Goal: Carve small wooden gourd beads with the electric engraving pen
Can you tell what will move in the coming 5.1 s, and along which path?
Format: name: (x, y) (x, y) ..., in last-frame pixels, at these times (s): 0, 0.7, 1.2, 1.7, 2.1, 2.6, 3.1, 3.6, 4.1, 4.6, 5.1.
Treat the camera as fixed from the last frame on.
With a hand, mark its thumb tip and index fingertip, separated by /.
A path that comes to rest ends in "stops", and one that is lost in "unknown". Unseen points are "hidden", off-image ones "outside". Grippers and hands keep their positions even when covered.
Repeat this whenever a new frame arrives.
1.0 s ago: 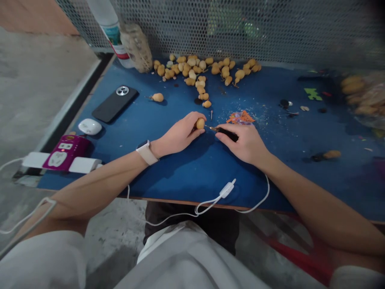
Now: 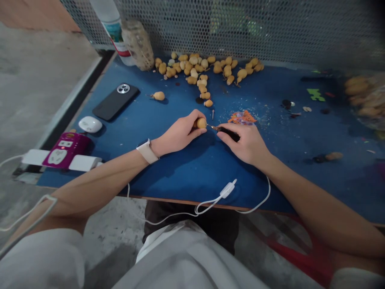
right hand: (216, 133)/(213, 130) (216, 133)/(213, 129) (216, 133)/(212, 129) (215, 133)/(212, 129) (214, 132)/(213, 129) (216, 132)/(214, 129) (216, 132)/(214, 130) (216, 132)/(214, 131) (216, 132)/(214, 131) (216, 132)/(214, 130) (220, 129)/(218, 122)

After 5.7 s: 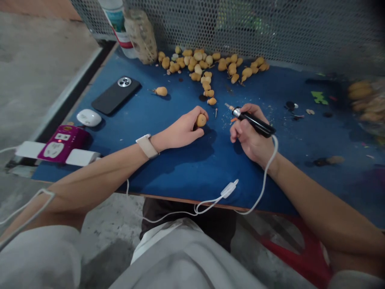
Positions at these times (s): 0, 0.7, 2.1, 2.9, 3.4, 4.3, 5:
small tan wooden gourd: (202, 120) (204, 126) (208, 125) stops
black corded electric engraving pen: (254, 122) (247, 133) (249, 131) stops
left hand: (199, 130)/(205, 123) (206, 131)/(207, 127) stops
right hand: (238, 122)/(241, 114) (225, 128)/(217, 124) (227, 126)/(227, 126) stops

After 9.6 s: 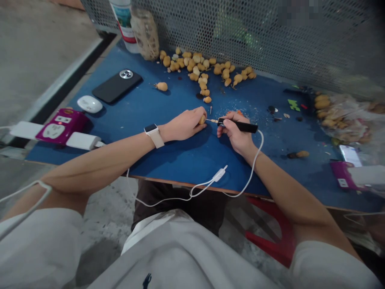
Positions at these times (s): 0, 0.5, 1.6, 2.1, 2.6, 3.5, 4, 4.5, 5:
black corded electric engraving pen: (239, 125) (239, 126) (238, 127) (238, 127) (239, 126) (241, 124) (242, 125) (244, 128) (248, 127)
right hand: (222, 119)/(221, 122) (222, 119)/(221, 122) (220, 121)/(219, 123) (220, 122)/(219, 123) (221, 120)/(220, 122) (229, 114)/(224, 122) (230, 116)/(223, 123) (230, 122)/(225, 123) (236, 117)/(231, 121)

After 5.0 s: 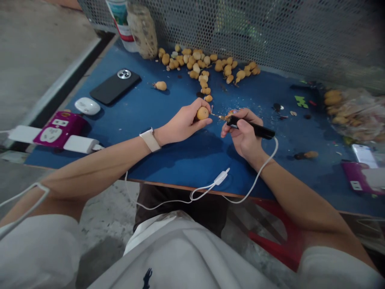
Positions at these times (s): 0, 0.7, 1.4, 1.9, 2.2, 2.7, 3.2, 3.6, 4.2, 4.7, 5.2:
small tan wooden gourd: (203, 113) (204, 119) (204, 119) (204, 120) (204, 120) (203, 119) (205, 116) (207, 116) (207, 110) (207, 113) (208, 107)
black corded electric engraving pen: (251, 128) (247, 128) (247, 128) (246, 128) (247, 128) (247, 128) (249, 125) (247, 122) (244, 121) (246, 121) (249, 120)
left hand: (209, 121)/(208, 115) (209, 125)/(209, 120) (208, 126)/(208, 121) (208, 127)/(207, 122) (208, 127)/(208, 122) (206, 122)/(206, 118) (211, 123)/(208, 115) (211, 123)/(209, 115) (223, 118)/(213, 112) (212, 121)/(210, 109) (219, 112)/(215, 108)
right hand: (238, 117)/(232, 121) (230, 120)/(226, 122) (229, 121)/(225, 122) (228, 121)/(225, 123) (229, 122)/(225, 123) (229, 121)/(225, 123) (234, 118)/(228, 121) (235, 110)/(229, 120) (240, 105)/(228, 119) (238, 107)/(229, 117) (241, 105)/(230, 117)

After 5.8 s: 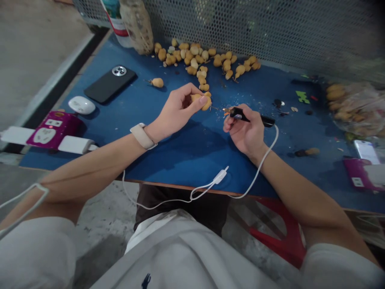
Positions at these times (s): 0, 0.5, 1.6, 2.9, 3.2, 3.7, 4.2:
small tan wooden gourd: (203, 101) (201, 98) (216, 114) (206, 111) (209, 116) (209, 117) hidden
left hand: (209, 96)/(202, 103) (199, 89)/(202, 95) (218, 113)/(210, 116) (213, 120)/(206, 110) (213, 122)/(210, 112) (210, 124)/(210, 113) (196, 126)/(209, 115)
right hand: (245, 101)/(235, 114) (250, 97)/(240, 112) (226, 117)/(234, 109) (230, 111)/(244, 105) (228, 115)/(242, 107) (225, 116)/(238, 109) (219, 118)/(230, 110)

